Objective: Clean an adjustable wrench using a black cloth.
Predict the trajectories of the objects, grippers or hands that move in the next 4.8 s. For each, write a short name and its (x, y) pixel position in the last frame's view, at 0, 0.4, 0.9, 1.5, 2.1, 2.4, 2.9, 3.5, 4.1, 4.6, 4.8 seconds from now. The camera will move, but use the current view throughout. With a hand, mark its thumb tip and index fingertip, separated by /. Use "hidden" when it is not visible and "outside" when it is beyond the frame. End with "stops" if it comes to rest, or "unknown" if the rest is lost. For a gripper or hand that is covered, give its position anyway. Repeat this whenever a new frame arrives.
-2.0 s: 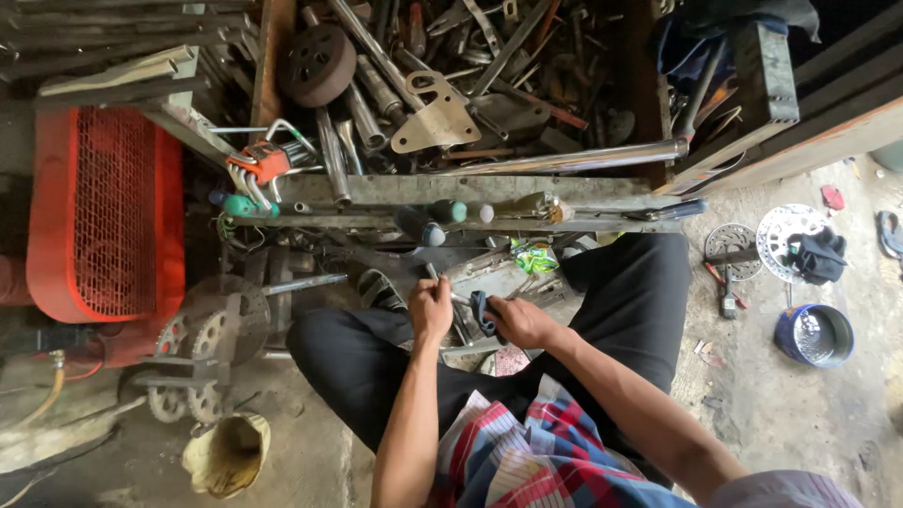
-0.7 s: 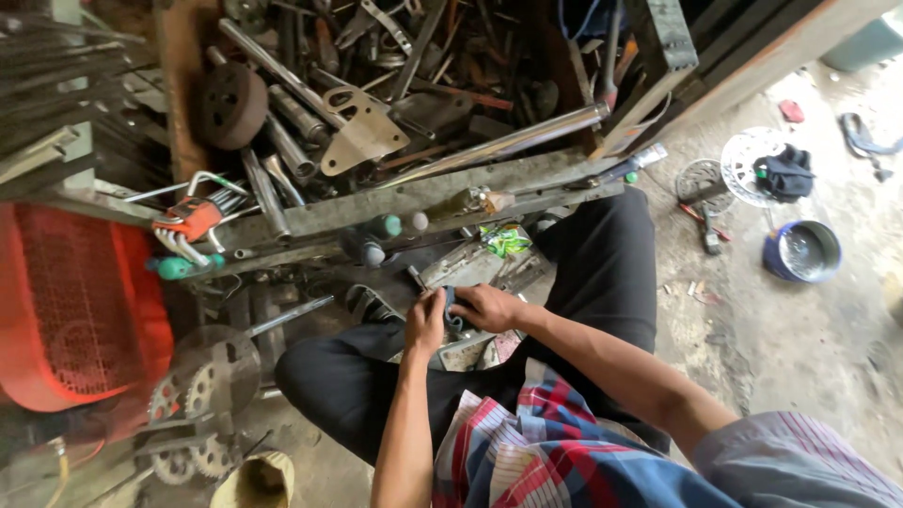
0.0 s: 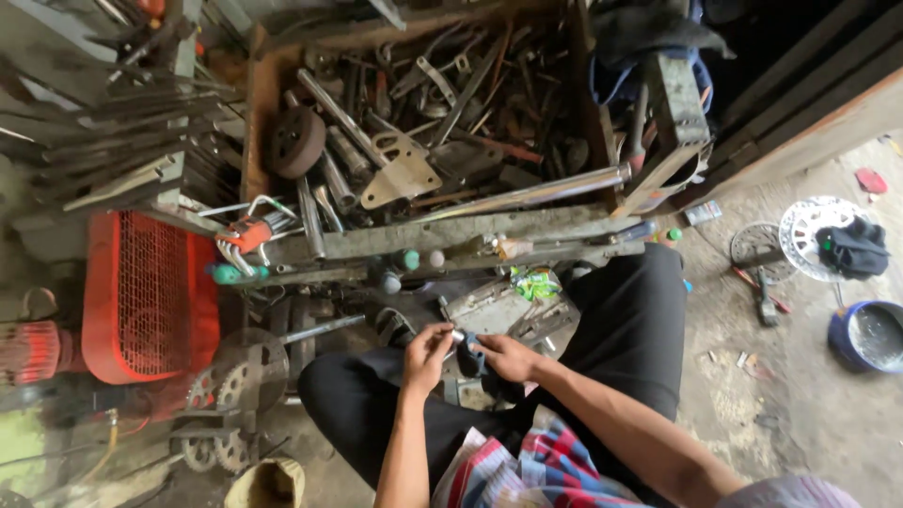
silver tubular socket wrench: (457, 336) (457, 335) (445, 336) (436, 335) (433, 342) (429, 345) (440, 337) stops
left hand: (449, 336)/(452, 327) (460, 332)/(459, 329) (437, 326)/(440, 332) (424, 330)/(434, 326) (424, 336)/(432, 335) (415, 340)/(419, 335) (432, 331)/(436, 327) (441, 332)/(442, 328) stops
right hand: (473, 347)/(472, 348) (472, 345)/(467, 339) (468, 346)/(481, 348) (469, 355)/(465, 349) (470, 365)/(472, 369) (480, 334)/(472, 347) (472, 360)/(468, 370) (463, 361)/(478, 364) (466, 360)/(487, 368) (465, 360)/(476, 368) (462, 363)/(476, 373)

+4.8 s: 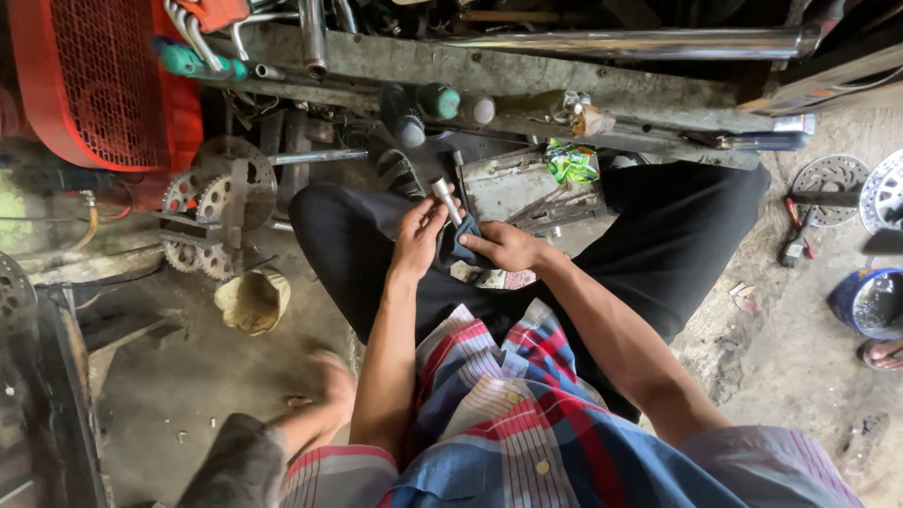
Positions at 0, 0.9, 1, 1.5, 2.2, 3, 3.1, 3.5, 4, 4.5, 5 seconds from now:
silver tubular socket wrench: (450, 206) (449, 203) (449, 202) (447, 206) (443, 211) (450, 209) (453, 205) (458, 203) (451, 210) (489, 235) (493, 240)
black cloth: (467, 240) (463, 231) (465, 222) (465, 238) (471, 231) (496, 199) (483, 216) (504, 212) (494, 211) (490, 200) (505, 186)
left hand: (444, 206)/(451, 190) (450, 203)/(452, 194) (453, 201)/(450, 197) (437, 201)/(434, 180) (430, 199)/(428, 189) (428, 200)/(432, 201) (430, 202)/(432, 192) (422, 200)/(424, 190) (416, 202)/(422, 193) (470, 225)/(471, 208) (498, 239)/(495, 218)
right hand: (462, 240)/(473, 252) (463, 233)/(477, 236) (462, 229)/(481, 227) (464, 237)/(483, 244) (469, 225)/(484, 235) (479, 208)/(494, 217) (494, 194)/(493, 221) (526, 180)/(499, 191) (497, 198)/(491, 215) (506, 193)/(487, 198) (506, 209)/(512, 183)

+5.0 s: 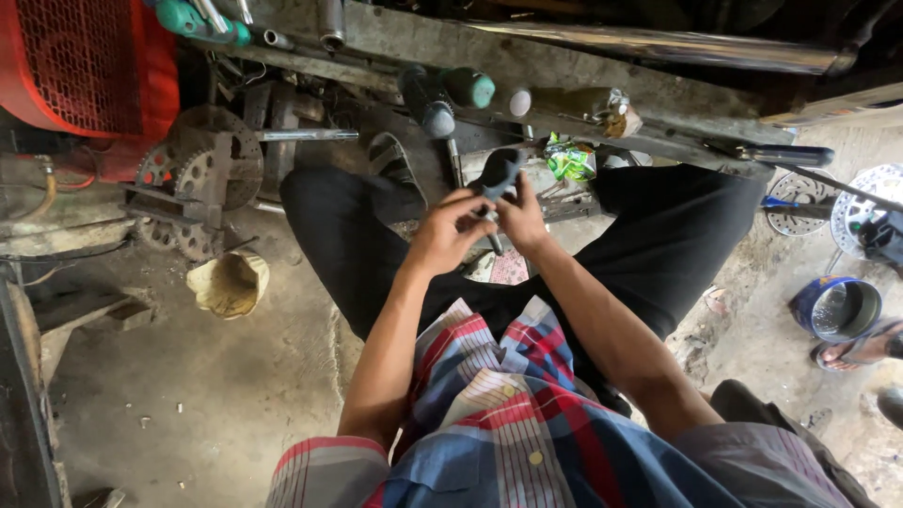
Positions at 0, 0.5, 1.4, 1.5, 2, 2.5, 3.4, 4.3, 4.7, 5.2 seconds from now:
silver tubular socket wrench: (490, 230) (502, 258) (437, 210) (437, 206) (430, 221) (434, 213) (430, 193) (421, 191) (415, 207) (406, 212)
black cloth: (498, 175) (501, 188) (479, 238) (477, 236) (457, 213) (462, 204) (469, 220) (447, 220) (472, 236) (449, 203)
left hand: (495, 229)/(492, 207) (506, 264)/(511, 242) (459, 210)/(460, 197) (458, 204)/(454, 189) (439, 194)/(437, 176) (446, 178)/(438, 175) (448, 178)/(440, 181) (409, 175)/(416, 182) (412, 206)/(425, 201) (407, 217)/(396, 202)
right hand: (497, 198)/(505, 172) (516, 168)/(484, 170) (485, 229)/(468, 218) (486, 224)/(466, 213) (464, 219)/(450, 201) (471, 209)/(464, 196) (478, 214)/(460, 204) (459, 228)/(456, 214) (480, 222)/(471, 226) (456, 204)/(440, 188)

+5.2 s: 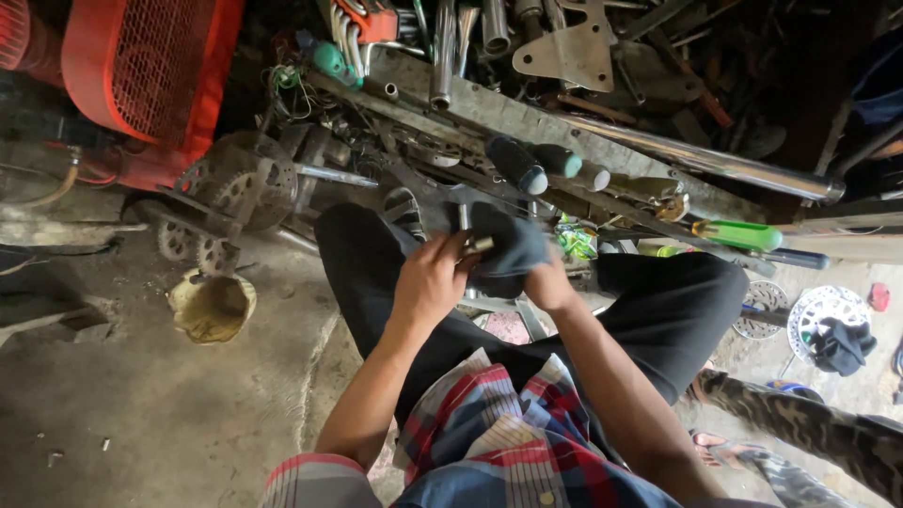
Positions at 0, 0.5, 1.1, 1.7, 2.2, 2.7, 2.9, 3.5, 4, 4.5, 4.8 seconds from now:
silver tubular socket wrench: (471, 248) (473, 256) (475, 266) (464, 240) (448, 230) (454, 228) (452, 240) (460, 259) (463, 265) (465, 279) (484, 262)
black cloth: (506, 248) (494, 266) (504, 263) (508, 255) (524, 268) (534, 269) (539, 267) (534, 278) (498, 323) (489, 274) (490, 237)
left hand: (471, 253)/(464, 237) (468, 278)/(470, 266) (479, 269)/(481, 261) (458, 246)/(469, 243) (475, 246)/(469, 231) (485, 254)/(462, 244) (478, 257)/(458, 227) (474, 272)/(454, 258) (466, 275)/(456, 273) (472, 269)/(449, 288) (489, 257)/(459, 282)
right hand: (514, 250)/(500, 234) (502, 245)/(498, 257) (509, 258)/(498, 269) (514, 265)/(511, 247) (565, 259)/(519, 243) (568, 264)/(544, 259) (588, 255)/(554, 239) (526, 310)/(520, 265) (511, 335)/(508, 294) (496, 345)/(506, 308) (510, 273)/(524, 268)

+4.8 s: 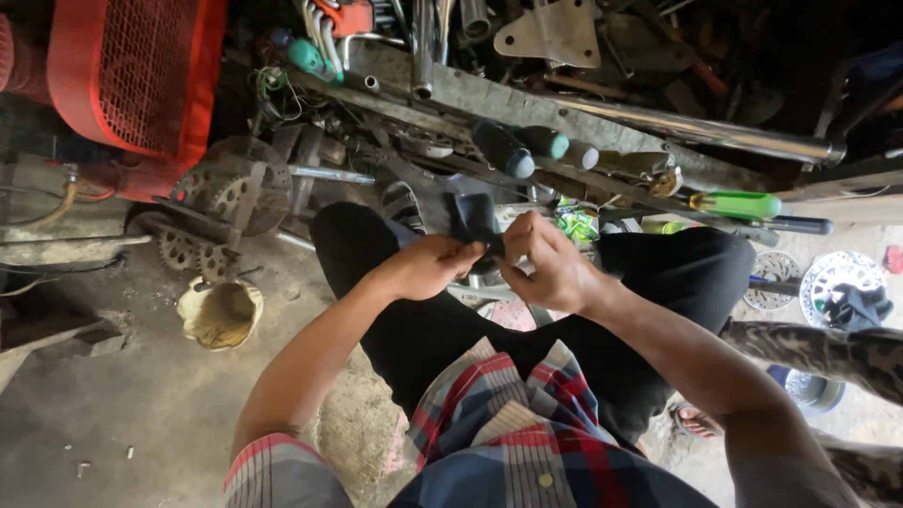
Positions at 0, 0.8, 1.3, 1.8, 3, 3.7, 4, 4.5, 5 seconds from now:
silver tubular socket wrench: (477, 254) (478, 254) (475, 251) (478, 254) (476, 216) (516, 257) (502, 244) (498, 255) (488, 247)
black cloth: (478, 229) (499, 262) (501, 260) (505, 256) (512, 256) (526, 277) (536, 271) (533, 281) (543, 265)
left hand: (481, 249)/(455, 276) (474, 252)/(460, 252) (485, 263)/(464, 249) (481, 255)/(465, 272) (499, 253)/(498, 216) (528, 271)/(532, 243) (514, 253)/(517, 227) (505, 266)/(516, 240) (504, 249)/(502, 227)
right hand: (502, 263)/(514, 257) (516, 255)/(523, 207) (517, 260)/(529, 224) (519, 272)/(524, 275) (542, 266)/(551, 219) (505, 299)/(488, 265) (505, 283)/(514, 232) (502, 305)/(494, 275) (505, 265)/(506, 243)

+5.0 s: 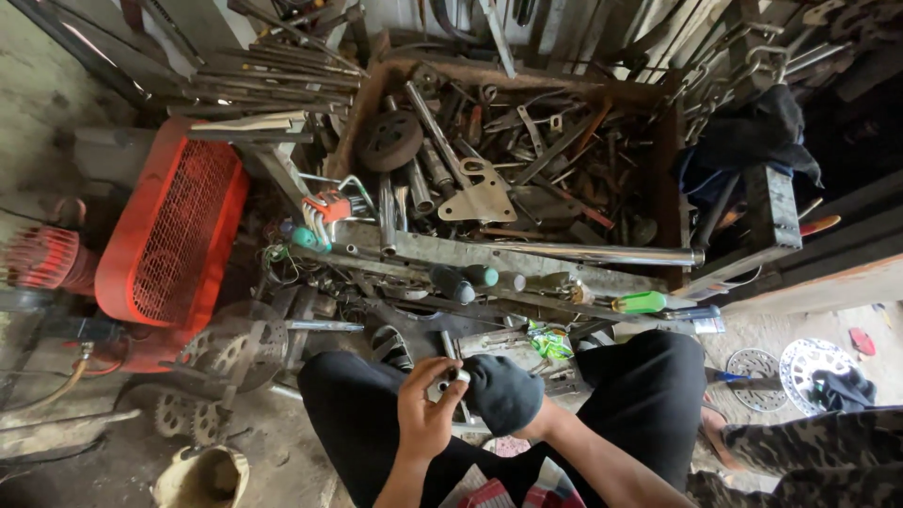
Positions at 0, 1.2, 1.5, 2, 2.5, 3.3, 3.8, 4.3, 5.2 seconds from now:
silver tubular socket wrench: (449, 382) (443, 377) (465, 388) (459, 403) (469, 376) (466, 386) (463, 394) (469, 391) (481, 371)
black cloth: (502, 394) (507, 393) (504, 379) (495, 399) (503, 386) (507, 379) (501, 381) (499, 381) (507, 374)
left hand: (463, 383)/(458, 363) (441, 368)/(455, 377) (467, 400)/(454, 394) (465, 406)/(453, 391) (465, 387)/(446, 384) (466, 395)/(462, 386) (469, 399)/(466, 399) (468, 406)/(468, 400) (468, 398)/(473, 414)
right hand: (469, 399)/(467, 378) (476, 423)/(471, 379) (483, 393)/(463, 365) (478, 403)/(467, 391) (488, 379)/(491, 355) (489, 378)/(488, 352) (488, 397)/(490, 354) (473, 402)/(466, 375) (483, 395)/(487, 355)

